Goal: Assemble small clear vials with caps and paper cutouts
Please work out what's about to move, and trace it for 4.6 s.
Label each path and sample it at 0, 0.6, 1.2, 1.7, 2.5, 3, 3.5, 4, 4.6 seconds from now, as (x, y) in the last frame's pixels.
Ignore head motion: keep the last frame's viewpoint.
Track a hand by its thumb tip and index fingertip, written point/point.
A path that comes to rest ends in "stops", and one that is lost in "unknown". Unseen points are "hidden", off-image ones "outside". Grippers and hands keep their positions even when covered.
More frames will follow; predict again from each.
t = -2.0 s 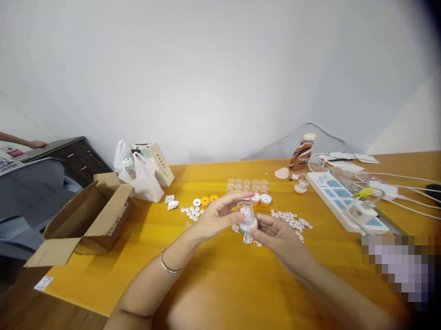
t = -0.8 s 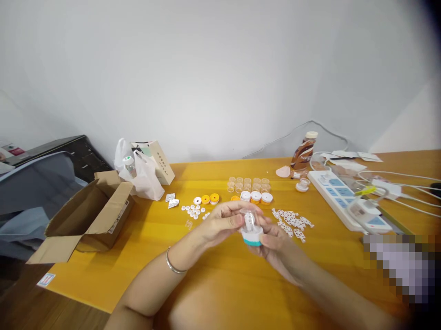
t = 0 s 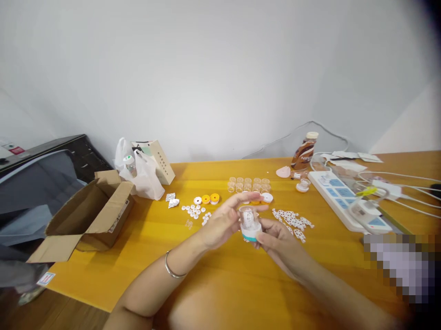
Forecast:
clear vial with teal and white cap: (249, 225) (250, 223) (252, 225) (250, 229) (257, 219) (253, 215) (246, 220) (252, 260) (252, 261)
left hand: (244, 213)/(258, 197) (243, 209)/(252, 196) (245, 211)/(252, 195) (248, 220)/(254, 201) (264, 228)/(266, 216) (261, 223)/(257, 224) (253, 230)/(254, 213) (259, 276)/(254, 256) (245, 301)/(244, 255)
right hand: (255, 233)/(250, 235) (254, 231)/(248, 233) (255, 233)/(249, 233) (254, 236)/(251, 240) (267, 213)/(257, 227) (267, 219)/(250, 221) (254, 226)/(246, 212) (257, 269)/(253, 261) (278, 298)/(264, 265)

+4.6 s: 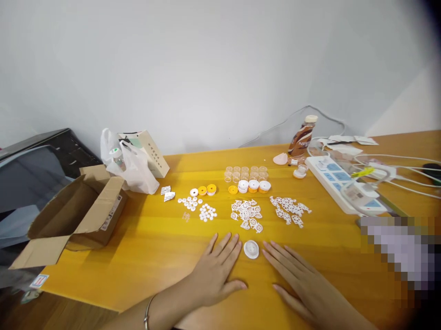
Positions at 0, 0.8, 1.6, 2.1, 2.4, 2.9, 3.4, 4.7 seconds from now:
clear vial with teal and white cap: (252, 249) (249, 249) (310, 181) stops
small white gear disc: hidden hidden hidden hidden (177, 200) (179, 200) hidden (238, 252)
left hand: (245, 288)/(243, 244) (245, 286)/(244, 244) (244, 286)/(244, 244) (244, 286)/(243, 244) (222, 246)/(225, 228) (180, 199)/(181, 196) (221, 230)/(222, 230) (197, 195)/(196, 190)
right hand: (277, 282)/(263, 252) (249, 254)/(243, 245) (301, 178)/(317, 169) (272, 276)/(257, 256) (271, 281)/(256, 265) stops

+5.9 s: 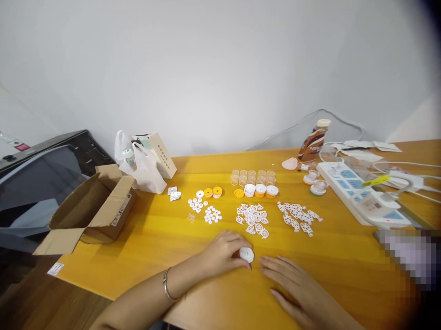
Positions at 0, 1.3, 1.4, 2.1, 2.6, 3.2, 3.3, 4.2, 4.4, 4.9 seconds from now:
tiny clear plastic piece: hidden hidden hidden (191, 217) (235, 240) (248, 236) (248, 236) (251, 251) (251, 251) hidden
left hand: (254, 271)/(253, 249) (187, 218)/(188, 218) (187, 219)/(188, 219) (187, 217)/(189, 221) (235, 239)/(234, 239) (246, 241)/(248, 235) (247, 245)/(250, 235) (252, 257)/(254, 253) (252, 257)/(254, 253) (251, 259)/(253, 249)
right hand: (275, 287)/(260, 271) (256, 261)/(250, 248) (256, 260)/(250, 248) (257, 258)/(251, 247) (249, 244)/(248, 245) (247, 239)/(248, 244) (248, 239)/(249, 245) (256, 263)/(250, 246) (255, 262)/(250, 249) (257, 261)/(251, 246)

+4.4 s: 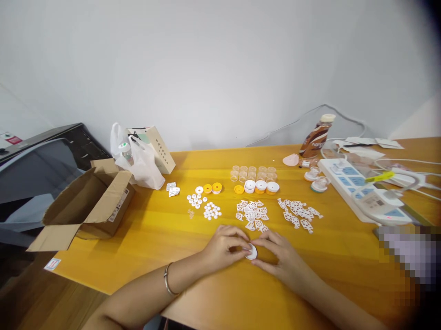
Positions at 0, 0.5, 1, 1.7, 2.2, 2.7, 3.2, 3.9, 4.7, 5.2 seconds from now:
left hand: (252, 254)/(253, 249) (251, 255)/(253, 245) (241, 256)/(253, 249) (241, 257)/(250, 249) (241, 258)/(251, 251) (241, 258)/(252, 251) (241, 258)/(250, 252) (242, 261)/(251, 252) (209, 213)/(213, 212) (209, 212)/(212, 212)
right hand: (255, 258)/(249, 246) (256, 258)/(251, 242) (256, 256)/(249, 247) (256, 256)/(249, 248) (256, 256)/(249, 251) (257, 255)/(249, 251) (258, 255)/(250, 255) (257, 254)/(248, 256) (254, 254)/(247, 248) (255, 254)/(248, 248)

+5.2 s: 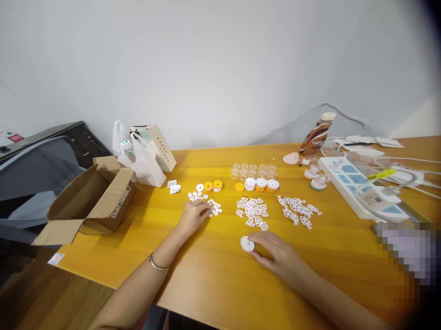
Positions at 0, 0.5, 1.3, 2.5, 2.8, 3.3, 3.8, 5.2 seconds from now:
white round cap: (247, 244) (246, 244) (247, 247) (248, 247) (246, 247) (253, 241) (259, 232) (258, 230)
small white gear: (210, 207) (221, 218) (246, 240) (248, 243) hidden hidden hidden hidden
small white gear: hidden hidden hidden hidden hidden hidden (218, 204) (255, 226)
left hand: (210, 209)/(213, 209) (238, 235)/(243, 232) (240, 245)/(246, 242) (246, 247)/(249, 245) (244, 242)/(247, 244) (249, 237)/(253, 238) (219, 202)/(221, 204) (241, 233)/(256, 226)
right hand: (254, 249)/(248, 243) (255, 249)/(249, 239) (254, 250)/(247, 243) (250, 250)/(243, 251) (252, 249)/(244, 247) (253, 248)/(248, 238) (261, 243)/(257, 231) (261, 236)/(254, 218)

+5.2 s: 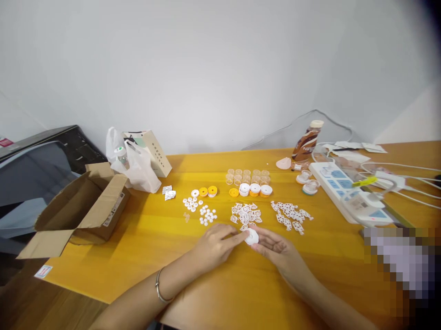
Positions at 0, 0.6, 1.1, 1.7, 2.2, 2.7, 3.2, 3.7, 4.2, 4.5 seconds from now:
orange round cap: (234, 192) (234, 192) (234, 192) (234, 192) (234, 192) (235, 192) (225, 205) (237, 222) (247, 236) (249, 239)
small white gear: (248, 233) (247, 245) (246, 245) hidden hidden hidden hidden hidden hidden hidden
left hand: (235, 240)/(249, 233) (239, 255)/(250, 252) (243, 267)/(246, 265) (247, 242)/(245, 238) (249, 245)/(244, 237) (238, 196)/(239, 189) (227, 209)/(227, 194) (235, 225)/(242, 212) (250, 246)/(254, 228) (250, 248)/(255, 229)
right hand: (254, 244)/(248, 225) (252, 246)/(248, 232) (253, 251)/(248, 236) (254, 246)/(250, 232) (252, 247)/(249, 235) (257, 237)/(256, 225) (255, 240)/(253, 227) (258, 240)/(255, 225) (254, 245)/(251, 230) (254, 246)/(251, 230)

